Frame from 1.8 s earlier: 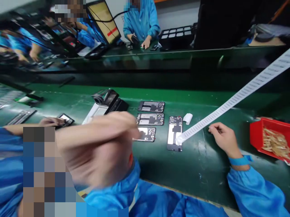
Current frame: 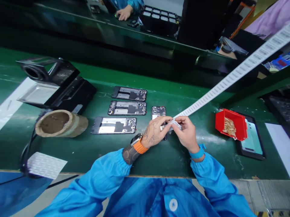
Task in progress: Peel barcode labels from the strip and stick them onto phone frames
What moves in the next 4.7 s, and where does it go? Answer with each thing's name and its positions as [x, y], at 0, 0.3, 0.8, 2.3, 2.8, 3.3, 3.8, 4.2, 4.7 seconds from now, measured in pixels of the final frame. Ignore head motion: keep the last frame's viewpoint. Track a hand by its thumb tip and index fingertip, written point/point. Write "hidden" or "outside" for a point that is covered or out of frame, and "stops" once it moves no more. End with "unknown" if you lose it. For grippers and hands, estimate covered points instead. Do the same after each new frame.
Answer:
long white barcode label strip: [229, 80] [229, 79] [221, 79] [211, 88] [211, 88] [211, 88] [211, 88] [244, 64] [238, 69]
black phone frame: [159, 121] [159, 121] [159, 123] [158, 115] [158, 116] [163, 125] [164, 125] [164, 130] [162, 131]
small barcode label: hidden [175, 122] [183, 123] [157, 134] [155, 136] hidden hidden hidden hidden
left hand: [170, 124]/[173, 121] [173, 124]/[172, 127] [165, 123]/[158, 109] [148, 103]/[165, 105] [146, 103]/[165, 106] [160, 109]/[163, 112] [159, 109]/[167, 110] [159, 110]/[174, 116] [164, 122]/[172, 122]
right hand: [172, 124]/[173, 121] [176, 122]/[176, 122] [187, 117]/[186, 116] [158, 132]/[160, 133] [157, 133]/[161, 137] [164, 126]/[166, 120] [166, 124]/[170, 119] [184, 117]/[188, 115] [180, 122]/[176, 121]

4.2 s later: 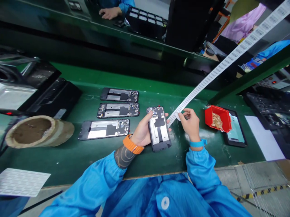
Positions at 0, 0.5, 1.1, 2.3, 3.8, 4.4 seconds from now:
long white barcode label strip: [224, 64] [219, 69] [222, 67] [219, 69] [206, 80] [206, 80]
black phone frame: [159, 128] [157, 129] [158, 131] [157, 133] [160, 138] [161, 138]
left hand: [153, 109]/[168, 115] [158, 120]/[166, 120] [163, 127]/[167, 124] [153, 113]/[170, 122] [168, 120]/[168, 122] [168, 120]/[166, 120]
right hand: [177, 115]/[181, 113] [173, 120]/[170, 120] [174, 120]/[173, 123] [172, 121]/[173, 120] [161, 132]/[166, 139] [160, 133]/[167, 138]

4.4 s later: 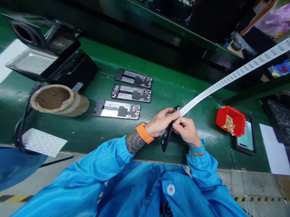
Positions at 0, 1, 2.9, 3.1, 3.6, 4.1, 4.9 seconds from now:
long white barcode label strip: [231, 78] [231, 78] [246, 67] [232, 77] [250, 75] [257, 67] [245, 74]
black phone frame: [169, 129] [171, 116] [179, 41] [168, 37] stops
left hand: [181, 112]/[178, 112] [181, 114]/[170, 99] [189, 45]/[187, 38] [177, 91]/[174, 88] [176, 124]/[172, 116] [181, 120]/[182, 115] [178, 115]/[176, 116]
right hand: [172, 123]/[176, 130] [173, 125]/[177, 130] [184, 108]/[180, 108] [186, 109]/[182, 109] [182, 116]/[181, 116] [185, 114]/[183, 113] [180, 117]/[180, 118]

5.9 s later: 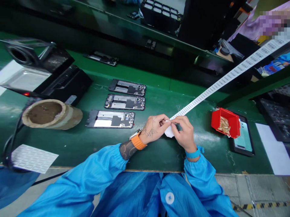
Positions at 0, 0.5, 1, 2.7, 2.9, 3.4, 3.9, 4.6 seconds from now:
long white barcode label strip: [229, 77] [226, 79] [229, 75] [245, 72] [249, 69] [218, 83] stops
black phone frame: [127, 88] [127, 88] [127, 88] hidden [138, 75] [170, 116] [164, 118] [168, 126]
right hand: [174, 123]/[170, 124] [172, 124]/[169, 126] [175, 122]/[175, 124] [180, 121]/[178, 122] [179, 121]/[179, 113] [173, 124]/[186, 107] [169, 126]/[184, 109] [177, 122]/[176, 121]

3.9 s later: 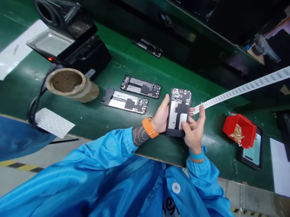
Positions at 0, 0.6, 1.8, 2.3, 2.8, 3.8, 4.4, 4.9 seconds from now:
black phone frame: [179, 113] [183, 121] [183, 122] [180, 123] [185, 120] [183, 117] stops
left hand: [168, 96]/[192, 103] [180, 106]/[194, 117] [173, 114]/[188, 118] [171, 104]/[192, 120] [177, 105]/[191, 116] [184, 106]/[186, 108] [187, 110]/[186, 106] [189, 112]/[187, 107]
right hand: [183, 122]/[202, 107] [192, 120]/[191, 118] unknown

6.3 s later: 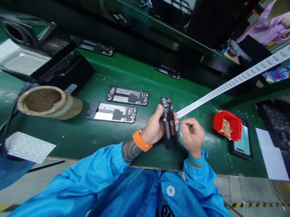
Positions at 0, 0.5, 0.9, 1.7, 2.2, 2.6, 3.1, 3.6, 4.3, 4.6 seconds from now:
long white barcode label strip: [231, 84] [236, 78] [228, 75] [224, 73] [220, 66] [222, 68] [220, 69] [222, 74] [227, 79] [225, 81]
black phone frame: [169, 123] [159, 113] [157, 113] [160, 115] [161, 116] stops
left hand: [160, 103]/[174, 110] [146, 97]/[167, 103] [144, 96]/[165, 102] [149, 98]/[168, 104] [151, 99]/[170, 105] [153, 100]/[171, 106] [153, 100]/[172, 107] [153, 101]/[173, 109] stops
right hand: [182, 124]/[182, 125] [174, 118]/[178, 112] [175, 119]/[178, 111] [180, 117]/[179, 115] [179, 118]/[177, 119] [180, 118]/[181, 120] [181, 117]/[181, 118] stops

